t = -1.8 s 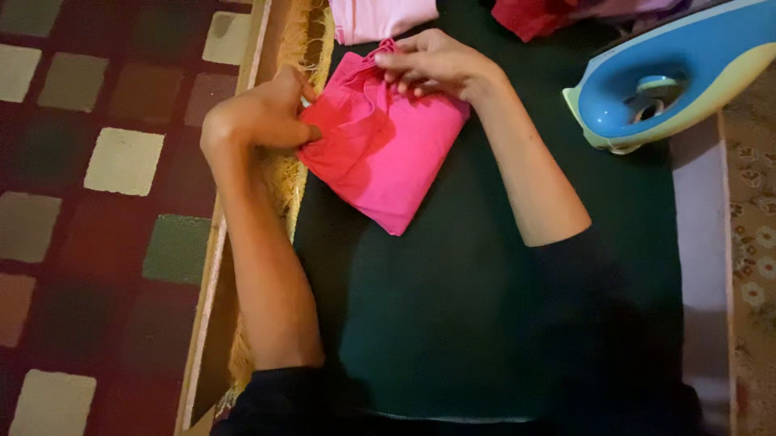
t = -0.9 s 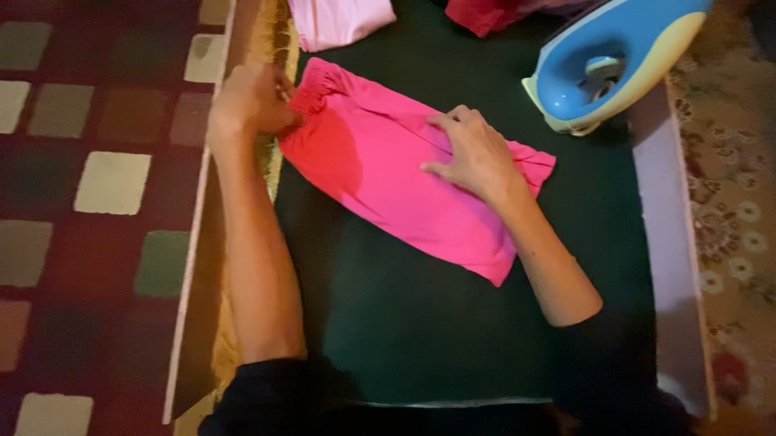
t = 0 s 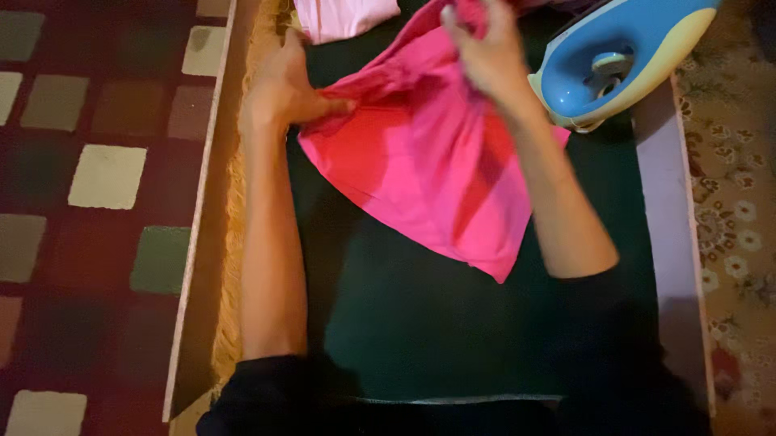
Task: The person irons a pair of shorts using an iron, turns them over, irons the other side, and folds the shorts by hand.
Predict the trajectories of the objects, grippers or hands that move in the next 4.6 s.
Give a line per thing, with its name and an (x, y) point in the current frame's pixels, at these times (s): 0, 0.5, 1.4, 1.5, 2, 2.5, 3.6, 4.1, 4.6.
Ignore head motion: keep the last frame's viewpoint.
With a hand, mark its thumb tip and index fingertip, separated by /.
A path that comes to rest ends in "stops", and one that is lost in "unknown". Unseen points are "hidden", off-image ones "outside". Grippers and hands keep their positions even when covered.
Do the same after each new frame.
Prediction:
bright pink shorts: (434, 145) (430, 97) (426, 184) (431, 191) (436, 227) (439, 222) (448, 204) (443, 210) (366, 101)
left hand: (346, 101)/(303, 36) outside (358, 31)/(352, 31) (351, 44)/(356, 46) (453, 110)/(452, 77) (464, 153)/(456, 117) (446, 102)/(419, 24) (446, 87)/(440, 53) outside
right hand: (447, 15)/outside (558, 5)/outside (530, 30)/(524, 40) (589, 52)/(571, 76) (486, 77)/(462, 72) (499, 47)/(480, 54) (427, 114)/(483, 21) (431, 184)/(437, 72) (457, 163)/(446, 116)

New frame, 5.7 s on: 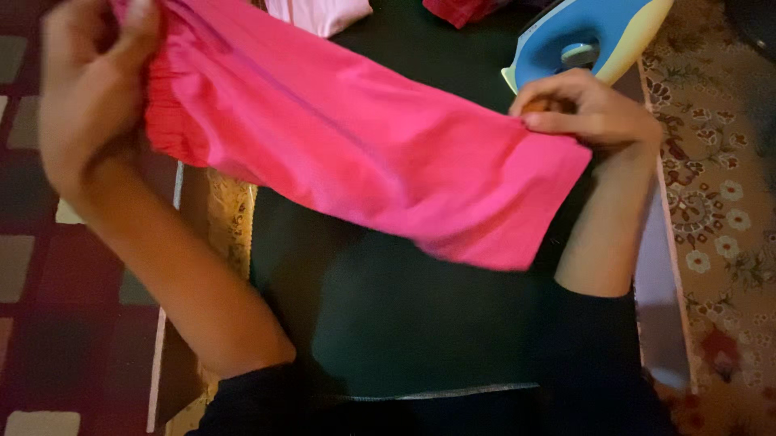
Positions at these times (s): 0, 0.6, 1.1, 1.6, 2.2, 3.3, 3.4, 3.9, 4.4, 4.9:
bright pink shorts: (358, 139) (384, 148) (397, 130) (347, 118) (390, 150) (398, 169) (399, 168) (397, 158) stops
left hand: (143, 22)/(134, 13) (444, 215)/(439, 170) (398, 116)/(405, 76) (293, 60)/(274, 69) (417, 289)/(425, 274) (381, 123)/(371, 108) (357, 114)/(363, 70) (368, 53)/(363, 55) (361, 58)/(350, 56) (392, 142)/(406, 124)
right hand: (526, 128)/(514, 121) (478, 118)/(488, 112) (516, 45)/(495, 28) (445, 123)/(445, 102) (491, 104)/(484, 100) (480, 69)/(486, 62) (479, 69)/(484, 62) (486, 93)/(495, 81) (470, 126)/(489, 107) (489, 146)/(491, 113)

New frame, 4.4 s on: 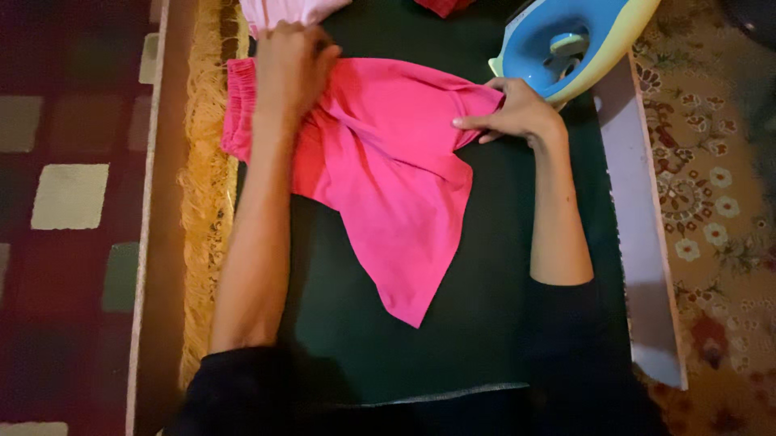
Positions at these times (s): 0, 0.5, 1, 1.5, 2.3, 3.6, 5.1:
bright pink shorts: (378, 155) (379, 154) (365, 136) (367, 129) (368, 133) (366, 139) (374, 138)
left hand: (339, 51)/(328, 49) (373, 142)/(387, 122) (371, 97)/(376, 77) (364, 112)/(377, 110) (483, 197)/(482, 161) (274, 18)/(252, 14) (334, 79)/(332, 58)
right hand: (457, 119)/(476, 98) (477, 140)/(478, 105) (467, 141)/(490, 90) (479, 144)/(479, 98) (492, 83)/(494, 81) (388, 85)/(383, 88) (456, 88)/(463, 77)

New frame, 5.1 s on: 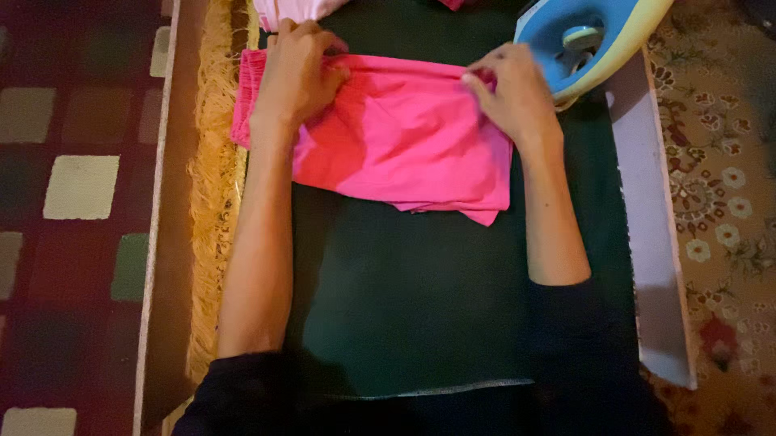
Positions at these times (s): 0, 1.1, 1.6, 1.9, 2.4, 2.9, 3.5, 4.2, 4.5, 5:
left hand: (343, 71)/(342, 49) (325, 57)/(320, 56) (327, 56)/(309, 57) (315, 78)/(308, 65) (322, 44)/(320, 42) (436, 175)/(432, 147) (408, 101)/(400, 92) (425, 104)/(402, 74) (495, 196)/(515, 194) (446, 149)/(473, 120)
right hand: (466, 82)/(473, 71) (474, 88)/(477, 75) (484, 60)/(477, 57) (465, 94)/(469, 85) (476, 62)/(478, 58) (474, 79)/(492, 69) (493, 49)/(500, 25) (488, 70)/(495, 52) (502, 68)/(515, 37) (499, 54)/(497, 43)

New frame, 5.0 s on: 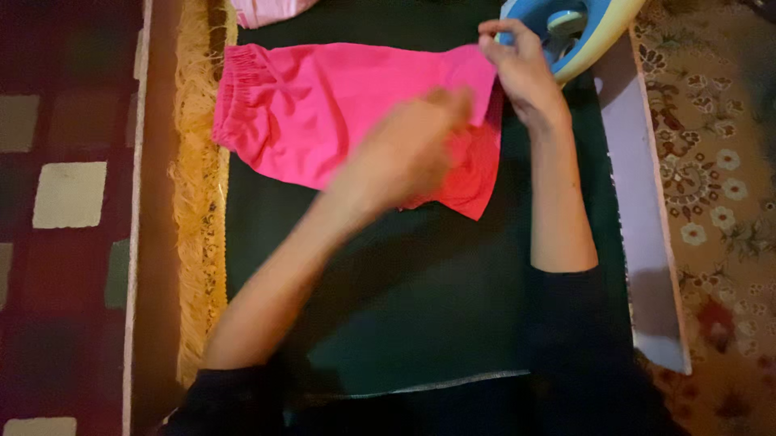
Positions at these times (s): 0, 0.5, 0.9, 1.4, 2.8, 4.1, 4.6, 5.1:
bright pink shorts: (361, 121) (356, 121) (364, 125) (369, 127) (377, 136) stops
left hand: (433, 142)/(459, 111) (433, 150)/(440, 148) (477, 200)/(478, 198) (511, 215)/(512, 199) (246, 97)/(224, 90) (313, 52)/(304, 48) (312, 47)/(305, 42) (347, 48)/(348, 33)
right hand: (485, 44)/(483, 32) (484, 44)/(488, 24) (481, 78)/(491, 66) (481, 81)/(487, 75) (421, 75)/(430, 69) (456, 62)/(467, 61) (493, 83)/(488, 67) (467, 78)/(475, 70)

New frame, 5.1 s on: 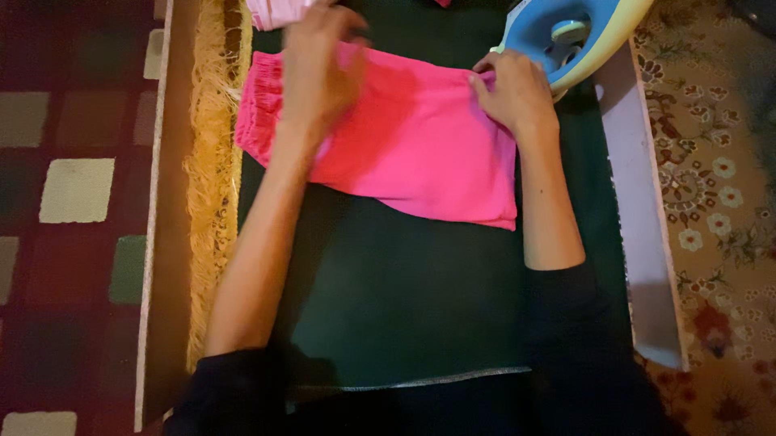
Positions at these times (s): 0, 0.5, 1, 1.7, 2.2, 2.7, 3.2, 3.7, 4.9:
left hand: (357, 47)/(359, 33) (512, 217)/(513, 217) (522, 228)/(517, 219) (331, 36)/(328, 35) (348, 39)/(342, 30) (366, 65)/(358, 55) (363, 90)/(354, 91) (351, 92)/(350, 84) (347, 59)/(339, 45)
right hand: (473, 79)/(480, 71) (476, 66)/(482, 38) (492, 73)/(482, 67) (494, 78)/(487, 72) (395, 93)/(409, 54) (426, 97)/(444, 60) (448, 108)/(455, 101) (457, 100)/(466, 81) (483, 64)/(486, 64)

